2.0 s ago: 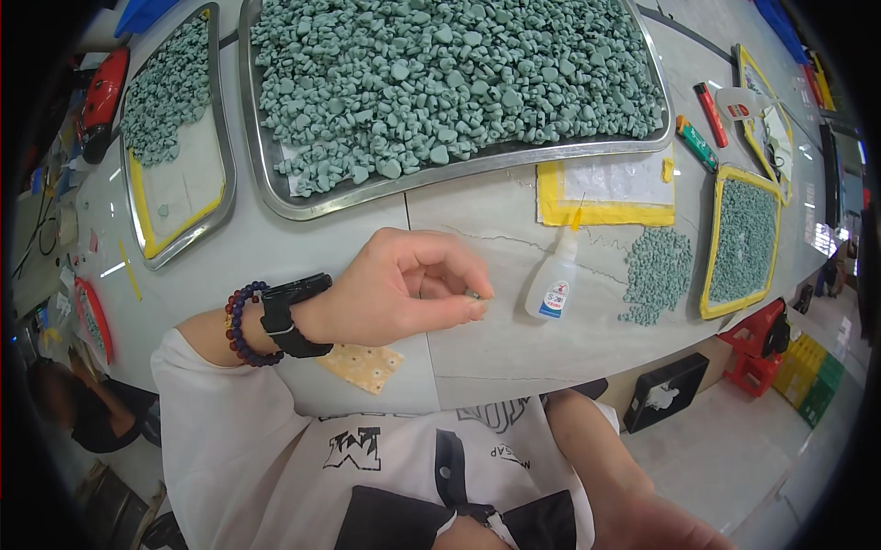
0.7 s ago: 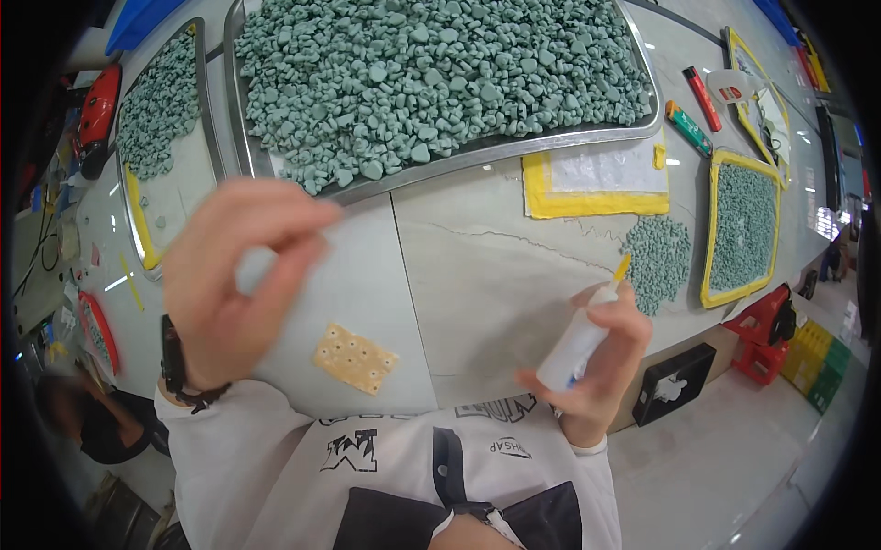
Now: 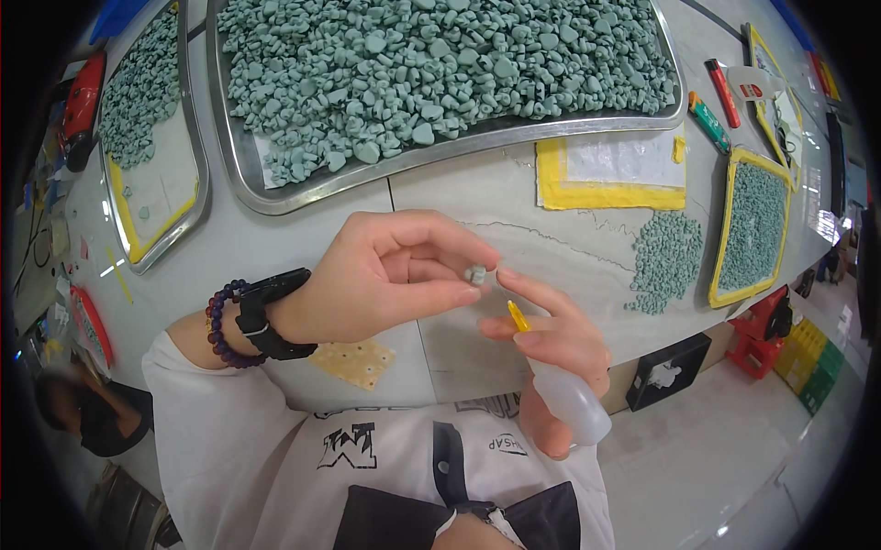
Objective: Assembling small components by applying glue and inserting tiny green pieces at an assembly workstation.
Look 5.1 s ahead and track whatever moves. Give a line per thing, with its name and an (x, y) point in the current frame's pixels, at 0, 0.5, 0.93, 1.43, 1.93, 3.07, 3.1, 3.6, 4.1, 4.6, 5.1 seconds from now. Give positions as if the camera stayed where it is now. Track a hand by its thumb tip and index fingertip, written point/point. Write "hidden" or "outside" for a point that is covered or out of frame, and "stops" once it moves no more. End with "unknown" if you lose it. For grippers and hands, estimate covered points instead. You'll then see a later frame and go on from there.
glue bottle with yellow nozzle: (564, 389) (553, 392) (573, 394) (568, 389) (565, 388) (563, 385) (563, 385) (567, 386) (564, 388) (592, 382) (542, 273)
small green component: (476, 275) (466, 280) (458, 258) (472, 270) (480, 281) hidden hidden (479, 283) (476, 282) (462, 271) (452, 268)
left hand: (460, 291)/(487, 260) (458, 302)/(489, 268) (457, 273)/(496, 239) (455, 287)/(491, 260) (460, 297)/(493, 262) unknown
right hand: (559, 470)/(519, 334) (542, 469)/(503, 333) (573, 464)/(528, 331) (581, 461)/(528, 324) (566, 448)/(512, 321) (543, 423)/(508, 319) (542, 424)/(508, 319) (560, 411)/(516, 321) (555, 413)/(513, 321) (555, 387)/(574, 309) (610, 287)/(618, 254)

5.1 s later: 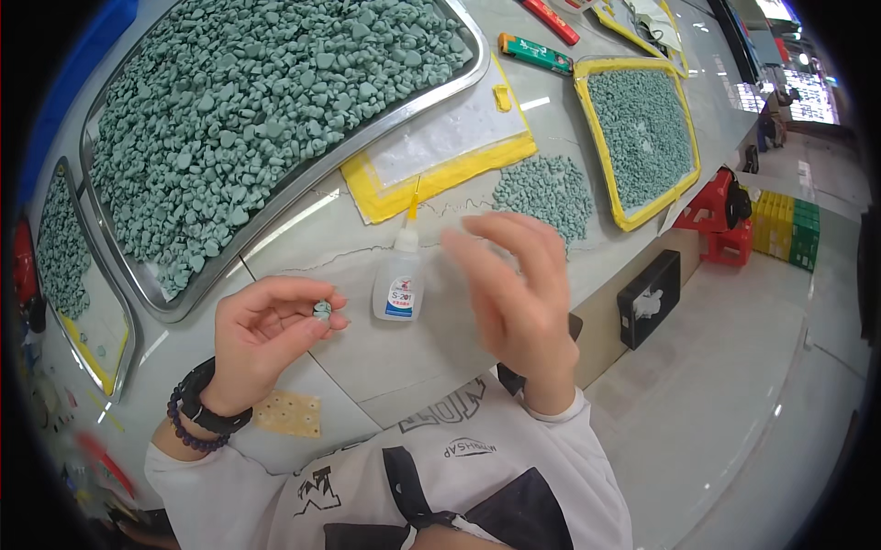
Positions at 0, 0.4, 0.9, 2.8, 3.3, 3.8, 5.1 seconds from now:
green lighter with orange tip: (535, 54) (534, 56) (584, 89) (467, 170) (466, 169) (466, 169) (539, 63)
right hand: (481, 264)/(461, 233) (562, 77)/(555, 47) (563, 98)/(559, 68) (447, 175)/(475, 153) unknown

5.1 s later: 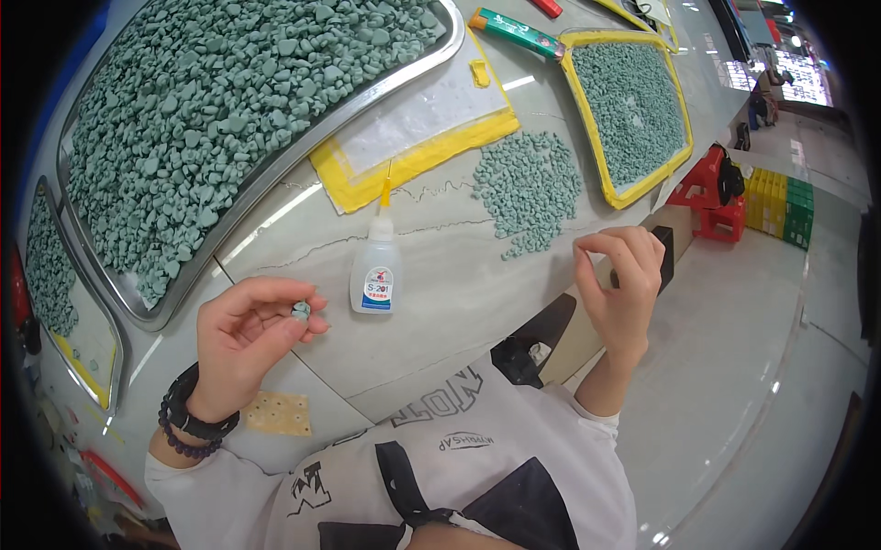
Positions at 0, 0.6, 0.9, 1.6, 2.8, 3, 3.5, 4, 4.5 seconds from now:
small green component: (300, 311) (307, 311) (320, 314) (310, 307) (305, 311) (305, 311) (304, 309) (302, 306) (290, 330)
tiny green insert piece: (575, 243) (429, 287) (321, 318) (316, 308) hidden hidden hidden hidden hidden
left hand: (295, 326)/(304, 287) (303, 332)/(310, 290) (310, 333)/(316, 288) (304, 328)/(311, 288) (294, 326)/(301, 297) (294, 328)/(302, 299) (294, 326)/(301, 304) (292, 321)/(298, 298) (272, 341)/(278, 324)
right hand: (582, 248)/(586, 241) (527, 303)/(531, 296) (356, 318)/(333, 311) (353, 313)/(317, 310) (340, 311)/(318, 301) (338, 312)/(315, 301) (335, 313)/(317, 300) (333, 308)/(315, 298) (346, 322)/(331, 305)

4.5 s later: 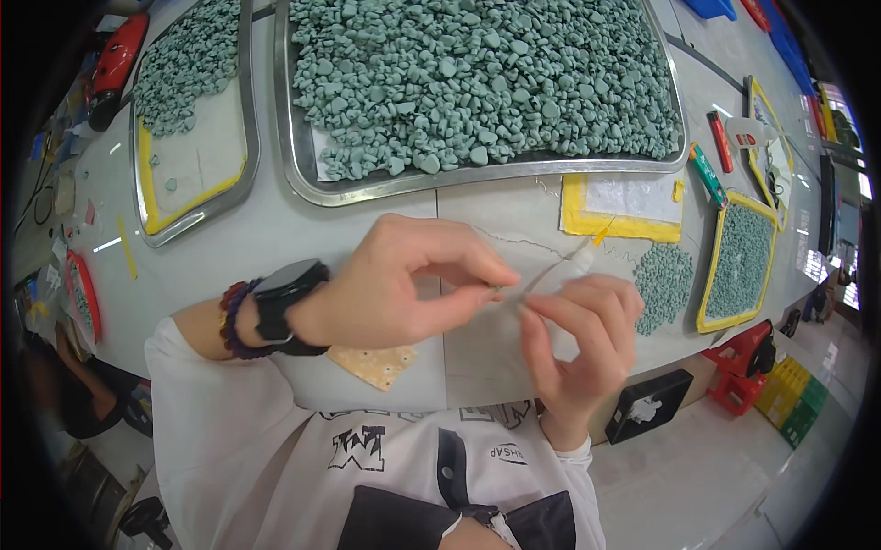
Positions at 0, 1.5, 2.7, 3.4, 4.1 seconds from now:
glue bottle with yellow nozzle: (566, 274) (634, 399) (585, 374) stops
small green component: hidden (491, 312) hidden (509, 281) hidden
right hand: (528, 312)/(547, 294) (579, 443)/(638, 354) (575, 392)/(542, 321) unknown

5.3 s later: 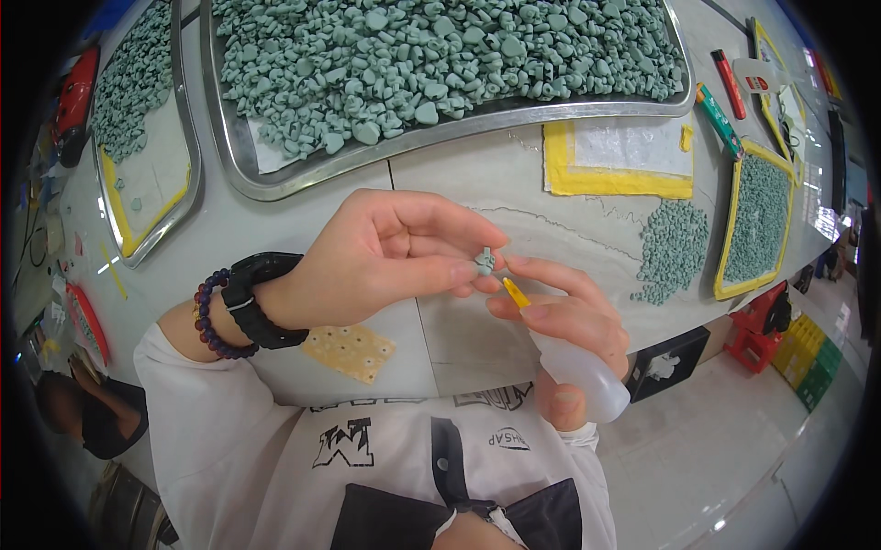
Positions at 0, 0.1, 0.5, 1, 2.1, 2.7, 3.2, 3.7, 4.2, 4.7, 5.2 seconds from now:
glue bottle with yellow nozzle: (580, 374) (579, 374) (578, 370) (557, 292) (560, 262) stops
small green component: (485, 261) (484, 260) (483, 259) (462, 258) (475, 261) (473, 264) (471, 266) (485, 278) (484, 271) (485, 270) (474, 262)
tiny green insert piece: hidden hidden hidden hidden hidden (619, 296) (620, 285) (494, 284) hidden hidden hidden
left hand: (458, 274)/(488, 239) (456, 273)/(487, 239) (456, 271)/(486, 237) (443, 275)/(468, 238) (448, 274)/(475, 239) unknown
right hand: (557, 392)/(524, 308) (561, 392)/(527, 310) (564, 387)/(529, 304) (551, 275)/(559, 238) (607, 324)/(624, 317) (621, 308)/(634, 305) (622, 304)/(632, 299) (516, 305)/(518, 285) (512, 300)/(512, 279) (509, 294)/(511, 275) (502, 280)/(502, 262)

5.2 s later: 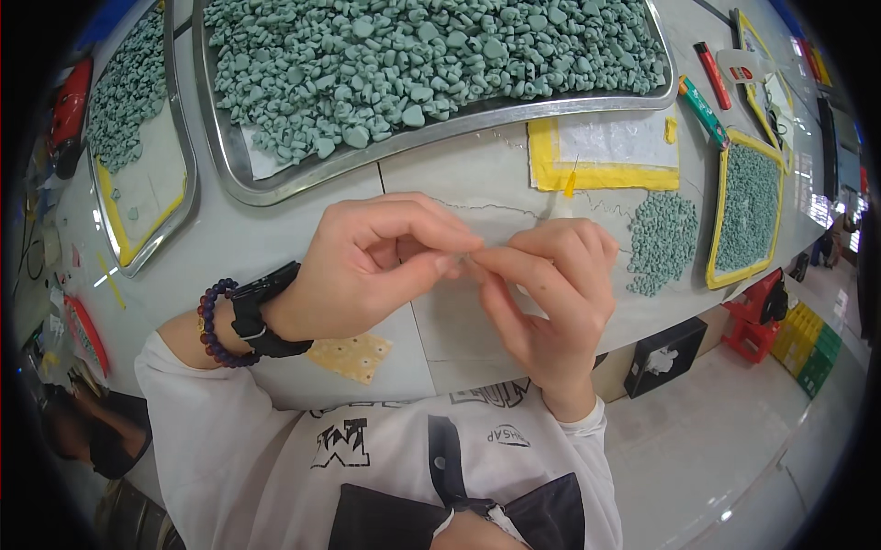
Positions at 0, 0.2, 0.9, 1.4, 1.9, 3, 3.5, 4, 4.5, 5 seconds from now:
glue bottle with yellow nozzle: (557, 213) (557, 213) (588, 307) (624, 393) (581, 367) (556, 360) (558, 360) (561, 365) (570, 372) (538, 260)
small green component: hidden hidden (295, 150) (377, 189) (470, 237) (471, 257) (471, 256) (470, 253) (475, 252) (447, 243)
left hand: (439, 264)/(473, 247) (417, 271)/(455, 264) (270, 162)/(288, 140) (444, 266)/(482, 245) (449, 253)/(470, 222) (450, 281)/(481, 239) (451, 281)/(480, 241) (449, 279)/(482, 236) (454, 274)/(485, 235) (433, 264)/(455, 225)
right hand: (493, 276)/(491, 257) (491, 296)/(497, 275) (510, 319)/(583, 259) (545, 423)/(605, 328) (512, 421)/(556, 302) (544, 422)/(505, 292) (541, 421)/(510, 295) (542, 391)/(510, 299) (538, 401)/(521, 316) (628, 276)/(641, 263)

